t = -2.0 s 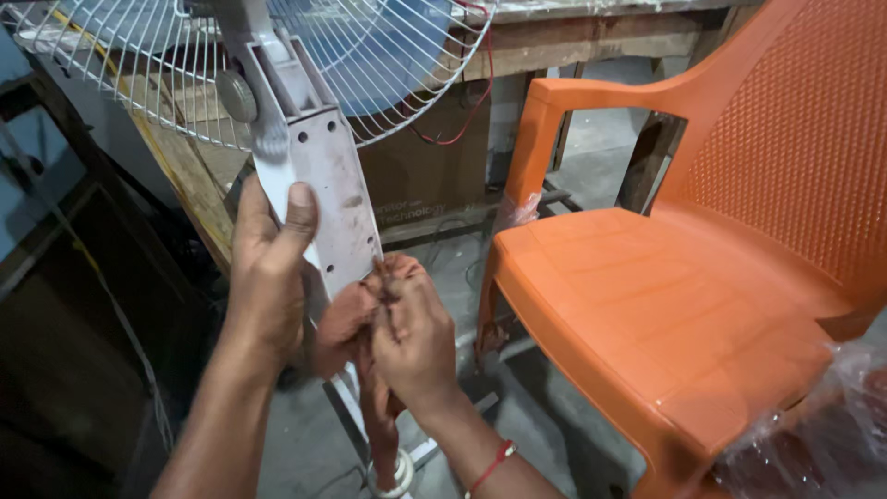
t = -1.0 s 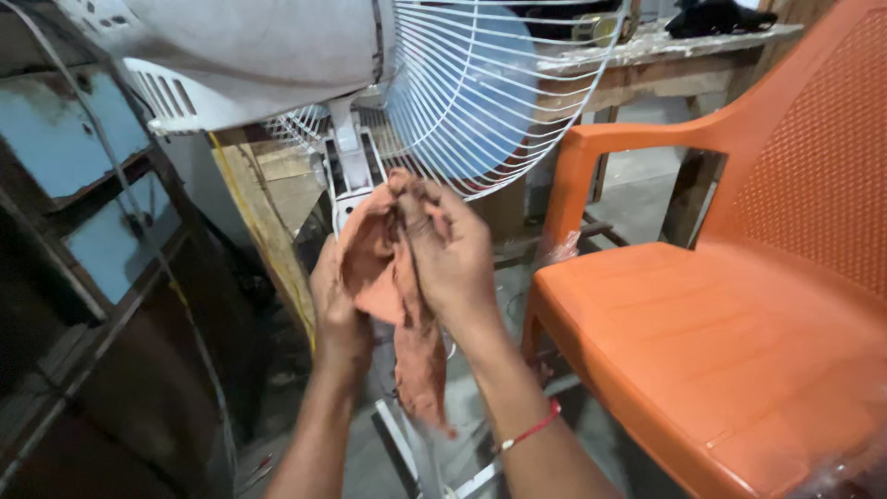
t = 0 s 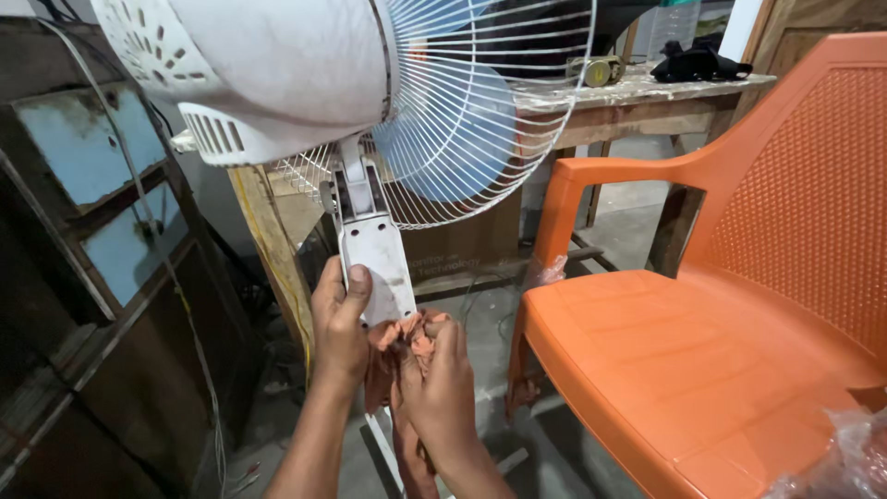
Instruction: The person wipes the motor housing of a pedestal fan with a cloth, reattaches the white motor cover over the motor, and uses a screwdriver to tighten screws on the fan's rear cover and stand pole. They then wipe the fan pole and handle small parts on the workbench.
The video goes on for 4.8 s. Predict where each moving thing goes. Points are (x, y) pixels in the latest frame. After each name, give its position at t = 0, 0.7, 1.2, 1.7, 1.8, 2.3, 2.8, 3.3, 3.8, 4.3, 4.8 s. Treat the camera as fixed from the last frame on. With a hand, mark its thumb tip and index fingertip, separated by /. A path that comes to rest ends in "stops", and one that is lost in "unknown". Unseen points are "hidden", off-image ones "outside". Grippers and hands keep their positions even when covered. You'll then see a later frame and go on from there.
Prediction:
orange cloth: (396, 363) (371, 218) (399, 251) (404, 376) (409, 401) (439, 413) (502, 243) outside outside outside outside
white pedestal fan: (349, 152) (304, 140) (347, 149) (361, 148) (356, 146) (334, 164) (269, 121) stops
left hand: (359, 262)/(375, 258) (395, 293)/(366, 282) (396, 310)/(367, 289) (370, 326)/(379, 275) (367, 320)/(381, 278) (409, 307)/(357, 296) (521, 307)/(483, 278) outside outside outside outside
right hand: (399, 340)/(422, 320) (344, 235)/(378, 192) (359, 261)/(406, 232) (371, 313)/(428, 293) (376, 331)/(422, 314) (395, 345)/(420, 317) (485, 198)/(500, 197) outside outside outside outside

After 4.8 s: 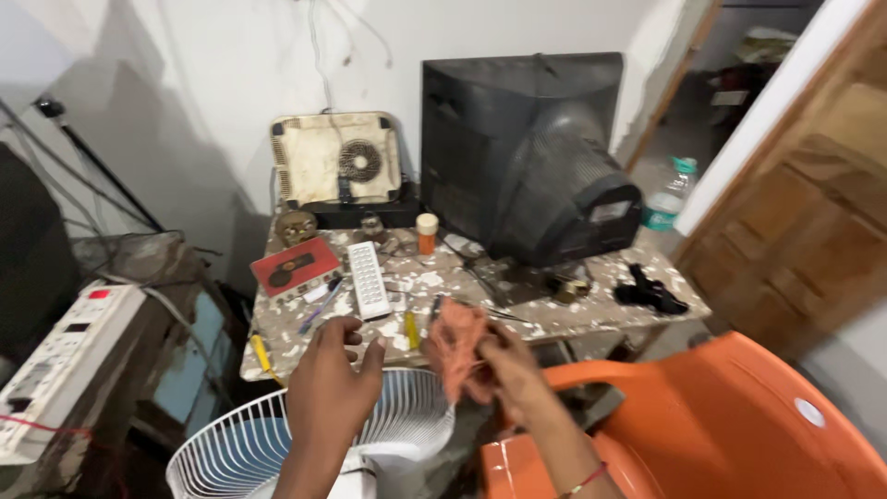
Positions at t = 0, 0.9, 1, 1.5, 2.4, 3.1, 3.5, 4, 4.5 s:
orange cloth: (457, 349) (419, 256) stops
short thin wire: hidden (398, 299) (398, 299) (405, 293) (379, 268) (370, 239) (364, 244) (346, 242) (352, 239)
left hand: (381, 343)/(358, 329) (338, 335)/(309, 332) (330, 337)/(303, 334) (334, 327)/(317, 329) (372, 251)/(374, 244) (370, 248)/(371, 245) (358, 235)/(358, 241) (330, 242)/(329, 242) (346, 241)/(341, 235)
right hand: (478, 335)/(470, 326) (411, 321)/(421, 310) (400, 336)/(409, 316) (410, 299)/(418, 296) (383, 272)/(382, 271) (374, 242)/(377, 237) (367, 252)/(364, 240) (363, 245)/(358, 237) (359, 238)/(358, 232)

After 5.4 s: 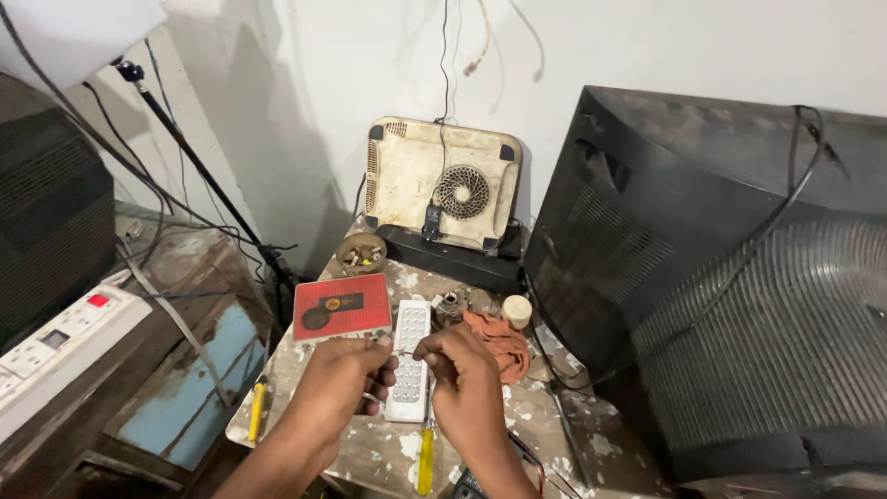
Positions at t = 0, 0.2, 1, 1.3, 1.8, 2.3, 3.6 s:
short thin wire: (405, 353) (402, 368) (404, 375) (352, 392) (352, 418) (343, 426) (306, 368)
left hand: (387, 344)/(391, 369) (390, 365)/(390, 386) (343, 405)/(341, 396) (347, 384)/(350, 381) (275, 427)/(262, 416) outside (274, 383)/(266, 381)
right hand: (435, 360)/(424, 352) (431, 376)/(421, 369) (412, 368)/(412, 369) (360, 402)/(363, 395) (363, 399)/(365, 394) (323, 388)/(325, 385) (355, 354)/(345, 346)

